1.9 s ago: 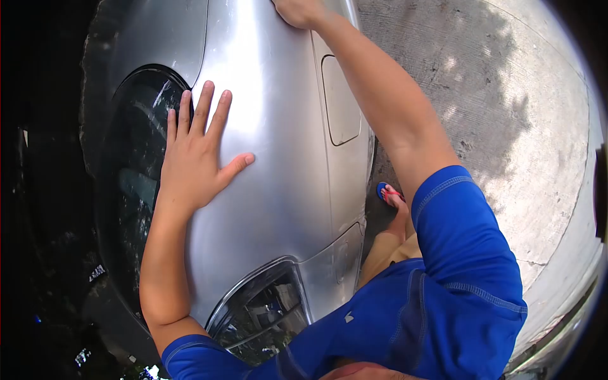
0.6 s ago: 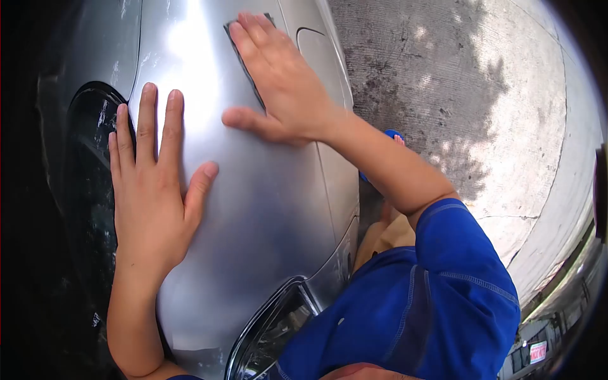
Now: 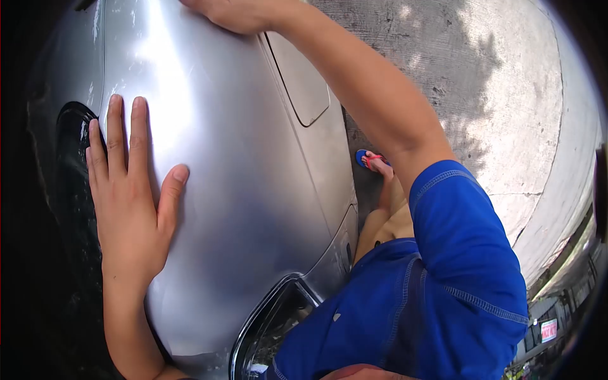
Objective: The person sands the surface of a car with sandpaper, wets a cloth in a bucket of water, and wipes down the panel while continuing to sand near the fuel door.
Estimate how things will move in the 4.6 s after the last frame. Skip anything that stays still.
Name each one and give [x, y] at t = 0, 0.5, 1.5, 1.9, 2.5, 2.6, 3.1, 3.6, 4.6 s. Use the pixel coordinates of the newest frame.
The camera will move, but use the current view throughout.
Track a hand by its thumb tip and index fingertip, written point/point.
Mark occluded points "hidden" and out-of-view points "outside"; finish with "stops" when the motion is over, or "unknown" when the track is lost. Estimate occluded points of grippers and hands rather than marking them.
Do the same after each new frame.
dark gray sandpaper: [210, 57] [211, 64] [239, 183] [277, 222] [187, 30] outside outside [404, 193] [505, 172]
left hand: [167, 164]/[140, 104] [170, 159]/[143, 99] [180, 169]/[129, 94] [184, 160]/[126, 97] [161, 148]/[118, 95] [163, 151]/[119, 97] [194, 140]/[127, 88] [267, 105]/[232, 38] [212, 5]/outside
right hand: [205, 97]/[214, 16] [223, 180]/[209, 97] [240, 210]/[211, 141] [272, 264]/[243, 211] [173, 90]/[173, 21] [170, 40]/outside [208, 35]/outside [433, 173]/[395, 166] [514, 171]/[504, 142]

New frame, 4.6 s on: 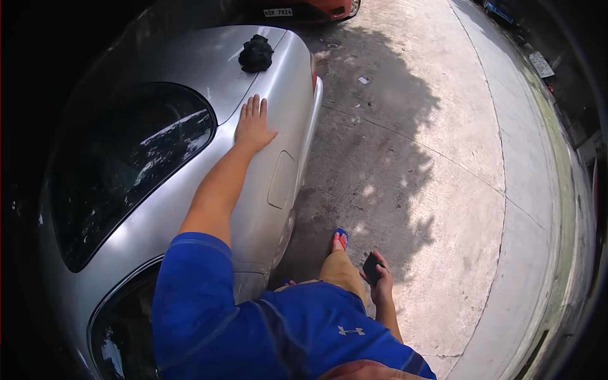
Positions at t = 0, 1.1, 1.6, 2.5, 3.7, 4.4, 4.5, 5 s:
dark fluffy cloth: [256, 54] [256, 54] [256, 54] [229, 226] [395, 294] outside outside [280, 360]
left hand: [275, 132]/[262, 100] [169, 201]/[137, 215] [268, 76]/[246, 58] [245, 199]/[242, 221] [397, 301]/[406, 297] [296, 378]/[298, 378] [287, 377]/[289, 378] [283, 358]/[283, 356]
right hand: [377, 266]/[374, 251] [334, 146]/[328, 144] [318, 109]/[315, 111] [328, 84]/[321, 83] [276, 294]/[272, 297] [203, 377]/outside [207, 375]/[206, 377] [254, 357]/[255, 354]

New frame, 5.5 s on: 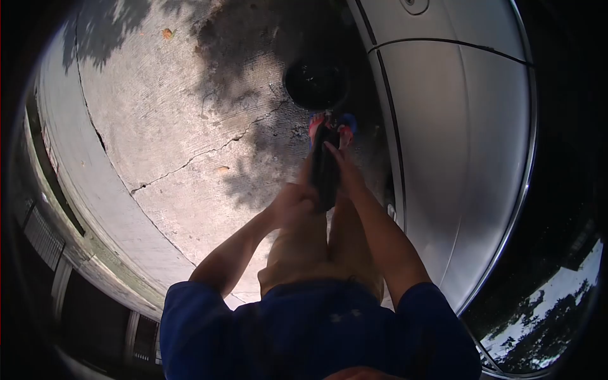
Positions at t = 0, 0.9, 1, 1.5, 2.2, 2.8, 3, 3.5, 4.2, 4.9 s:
dark gray sandpaper: hidden hidden hidden hidden hidden hidden [406, 332] [424, 347] [432, 342] [436, 344]
dark fluffy cloth: [325, 169] [334, 180] [333, 181] [357, 193] [469, 376] [444, 342] [445, 351] [446, 352] [453, 346] [460, 346]
left hand: [307, 198]/[312, 194] [331, 160]/[329, 165] [334, 162]/[332, 166] [358, 172]/[351, 172] [462, 377]/outside [431, 340]/[432, 343] [439, 352]/[441, 354] [443, 353]/[445, 356] [448, 348]/[448, 351] [440, 357]/[432, 360]
right hand: [329, 175]/[330, 151] [328, 186]/[338, 166] [326, 185]/[331, 168] [357, 181]/[356, 179] [393, 274]/[398, 264] [378, 309]/[381, 300] [408, 334]/[407, 331] [429, 341]/[425, 342] [437, 342]/[436, 342] [440, 345]/[440, 344]

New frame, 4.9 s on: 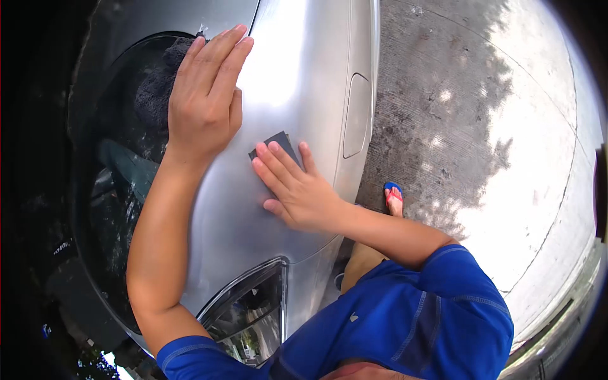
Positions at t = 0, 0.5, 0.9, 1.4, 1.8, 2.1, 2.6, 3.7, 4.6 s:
dark gray sandpaper: [275, 152] [289, 21] [366, 108] [328, 44] [318, 126] [307, 184] [360, 100] [352, 83] [364, 95]
left hand: [220, 74]/[250, 36] [239, 73]/[237, 23] [304, 206]/[330, 155] [297, 117]/[291, 66] [295, 107]/[283, 59] [295, 108]/[283, 61] [297, 111]/[289, 62] [316, 96]/[323, 52] [319, 94]/[328, 48]
right hand: [262, 176]/[256, 130] [251, 67]/[258, 28] [366, 112]/[364, 81] [312, 76]/[327, 38] [303, 164]/[310, 123] [301, 184]/[302, 143] [349, 121]/[360, 97] [364, 84]/[369, 71] [358, 109]/[364, 92]

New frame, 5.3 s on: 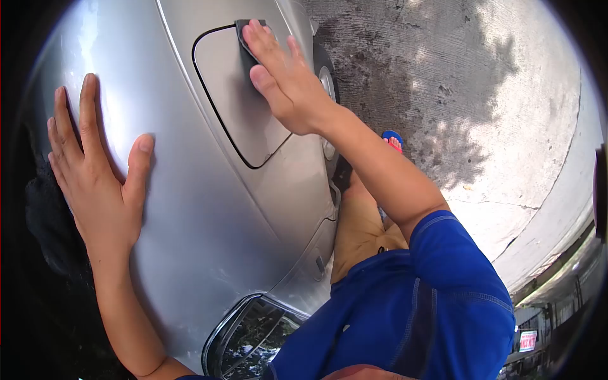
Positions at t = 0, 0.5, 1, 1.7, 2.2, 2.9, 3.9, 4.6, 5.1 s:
dark gray sandpaper: [250, 37] [259, 48] [257, 50] [232, 57] [250, 46] [289, 97] [280, 65] [275, 48] [271, 69]
right hand: [257, 92]/[250, 45] [266, 86]/[249, 43] [269, 92]/[252, 48] [237, 93]/[239, 45] [237, 95]/[248, 45] [301, 139]/[287, 102] [283, 112]/[279, 66] [283, 117]/[279, 68] [269, 122]/[271, 71]

